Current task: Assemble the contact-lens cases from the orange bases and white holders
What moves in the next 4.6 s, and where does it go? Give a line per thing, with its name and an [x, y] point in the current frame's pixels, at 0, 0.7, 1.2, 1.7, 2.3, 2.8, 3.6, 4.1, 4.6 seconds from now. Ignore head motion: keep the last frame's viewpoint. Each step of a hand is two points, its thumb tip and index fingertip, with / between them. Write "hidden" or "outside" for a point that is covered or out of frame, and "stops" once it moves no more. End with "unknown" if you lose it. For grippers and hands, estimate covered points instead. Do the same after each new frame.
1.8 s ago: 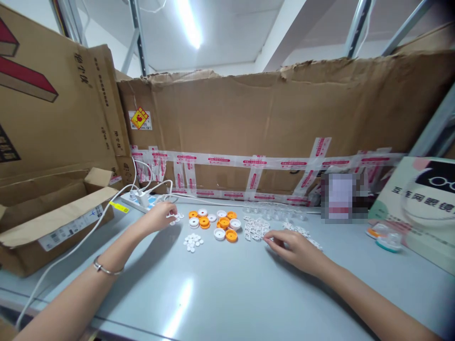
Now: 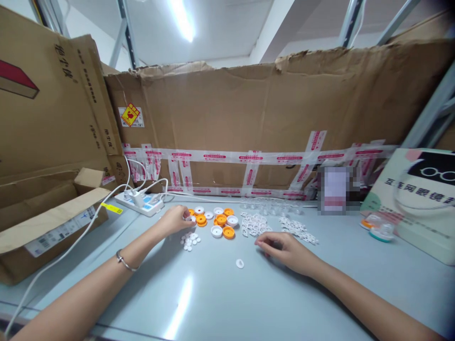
white round holder cap: [191, 220] [204, 216] [237, 251] [238, 253] [238, 254] [236, 254] [236, 254] [236, 254] [239, 252]
left hand: [195, 222]/[189, 219] [206, 221]/[207, 214] [236, 261]/[242, 248] [238, 262]/[241, 252] [238, 262]/[243, 253] [184, 223]/[185, 225] [167, 235]/[168, 239] [233, 245]/[233, 249] [237, 250]/[237, 256]
right hand: [258, 242]/[258, 251] [258, 245]/[257, 253] [249, 269]/[246, 256] [236, 260]/[244, 255] [241, 271]/[247, 255] [241, 270]/[247, 256] [241, 264]/[246, 256] [237, 260]/[236, 251] [235, 260]/[235, 251]

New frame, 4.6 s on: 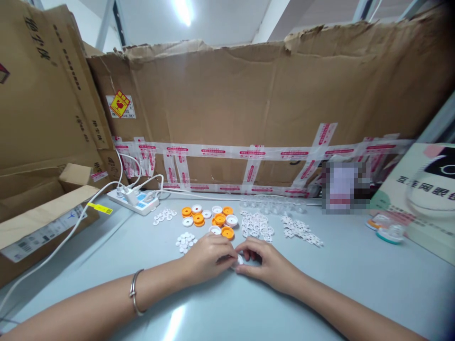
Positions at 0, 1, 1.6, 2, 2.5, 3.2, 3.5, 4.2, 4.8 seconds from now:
left hand: [237, 259]/[236, 264] [231, 263]/[239, 262] [235, 260]/[237, 257] [235, 260]/[237, 257] [234, 259]/[237, 259] [233, 259]/[237, 259] [233, 260]/[237, 260] [232, 262]/[236, 262] [197, 234]/[200, 234]
right hand: [235, 269]/[234, 258] [239, 261]/[234, 250] [241, 260]/[234, 254] [241, 260]/[232, 255] [240, 260]/[232, 255] [240, 260]/[234, 258] [239, 262]/[233, 259] stops

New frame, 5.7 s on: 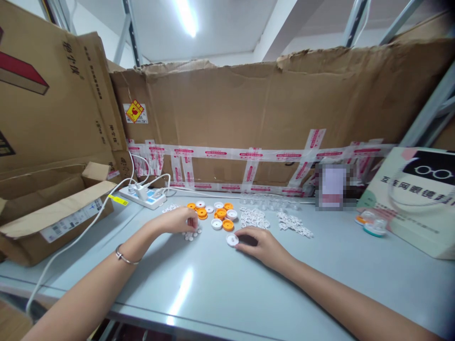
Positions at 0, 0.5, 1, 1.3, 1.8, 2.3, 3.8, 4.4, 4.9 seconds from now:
small white gear: [197, 228] [221, 227] [231, 237] [230, 237] [230, 239] hidden hidden hidden hidden
left hand: [195, 230]/[196, 231] [218, 233]/[223, 235] [228, 239]/[231, 243] [225, 240]/[230, 242] [221, 243]/[232, 247] [216, 228]/[222, 230] [215, 251]/[230, 250] [196, 226]/[199, 226] [197, 229]/[202, 233]

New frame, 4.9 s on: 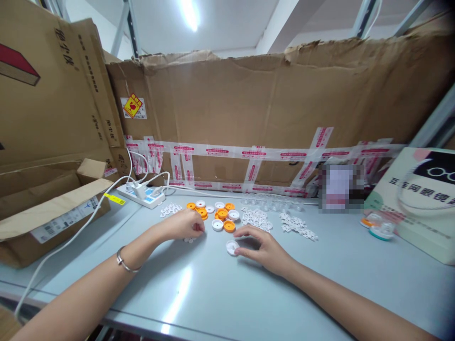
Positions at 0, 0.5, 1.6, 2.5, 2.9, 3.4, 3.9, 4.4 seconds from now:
white round holder cap: [232, 248] [233, 249] [232, 250] [232, 247] [234, 245] [236, 239] [236, 244] [237, 243]
small white gear: [203, 230] [234, 239] [234, 247] hidden hidden hidden hidden hidden
left hand: [197, 232]/[203, 236] [237, 237]/[233, 234] [235, 257]/[235, 245] [234, 257]/[236, 244] [233, 254]/[238, 241] [236, 247]/[237, 238] [233, 243]/[235, 245] [232, 244]/[233, 249]
right hand: [236, 249]/[235, 239] [244, 245]/[234, 241] [240, 250]/[234, 253] [240, 254]/[236, 253] [240, 257]/[234, 236] [238, 247]/[234, 231] [236, 251]/[232, 238] [238, 250]/[232, 237]

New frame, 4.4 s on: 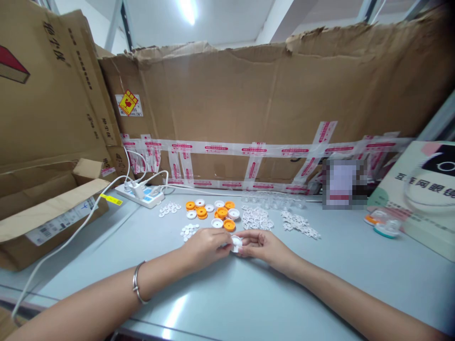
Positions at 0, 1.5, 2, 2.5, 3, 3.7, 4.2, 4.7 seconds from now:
white round holder cap: [236, 244] [239, 238] [241, 237] stops
orange round base: [222, 212] [222, 211] [221, 212] [232, 214] [232, 223] [237, 227] [238, 229] [239, 231]
left hand: [231, 245]/[232, 250] [226, 213]/[222, 208] [225, 215]/[225, 210] [232, 215]/[228, 217] [232, 222]/[237, 216] [240, 232]/[241, 222] [243, 237]/[245, 226] [242, 238]/[244, 227]
right hand: [238, 252]/[231, 238] [242, 246]/[237, 229] [243, 246]/[237, 230] [243, 243]/[239, 228] [244, 239]/[240, 227] [243, 241]/[239, 228] [241, 242]/[238, 230] [242, 242]/[235, 229]

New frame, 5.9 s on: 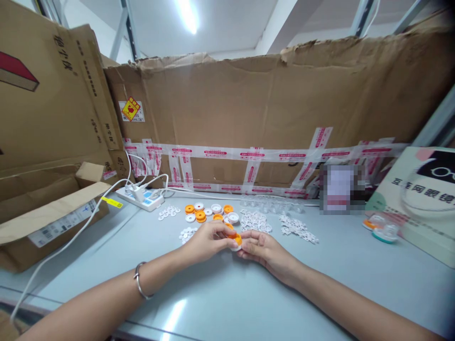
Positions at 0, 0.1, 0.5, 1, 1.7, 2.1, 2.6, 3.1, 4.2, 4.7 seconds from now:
white round holder cap: [237, 245] [237, 244] [237, 243] [235, 246] [238, 241] [243, 239] [244, 239] [244, 240] [241, 241] [241, 245]
orange round base: [237, 240] [237, 239] [236, 237] [234, 242] [232, 230] [233, 233] [237, 233] [238, 235] [237, 239] [236, 243]
left hand: [237, 243]/[239, 240] [235, 240]/[239, 239] [236, 240]/[236, 235] [238, 248]/[237, 239] [232, 237]/[234, 226] [232, 243]/[235, 228] [237, 244]/[239, 228] [236, 245]/[240, 229] [236, 247]/[243, 238] [237, 251]/[240, 248]
right hand: [240, 244]/[237, 238] [241, 243]/[237, 238] [241, 244]/[235, 236] [238, 253]/[235, 241] [239, 250]/[236, 236] [239, 249]/[242, 235] [239, 248]/[243, 237] [239, 248]/[242, 237] [239, 249]/[237, 238] [238, 253]/[237, 243]

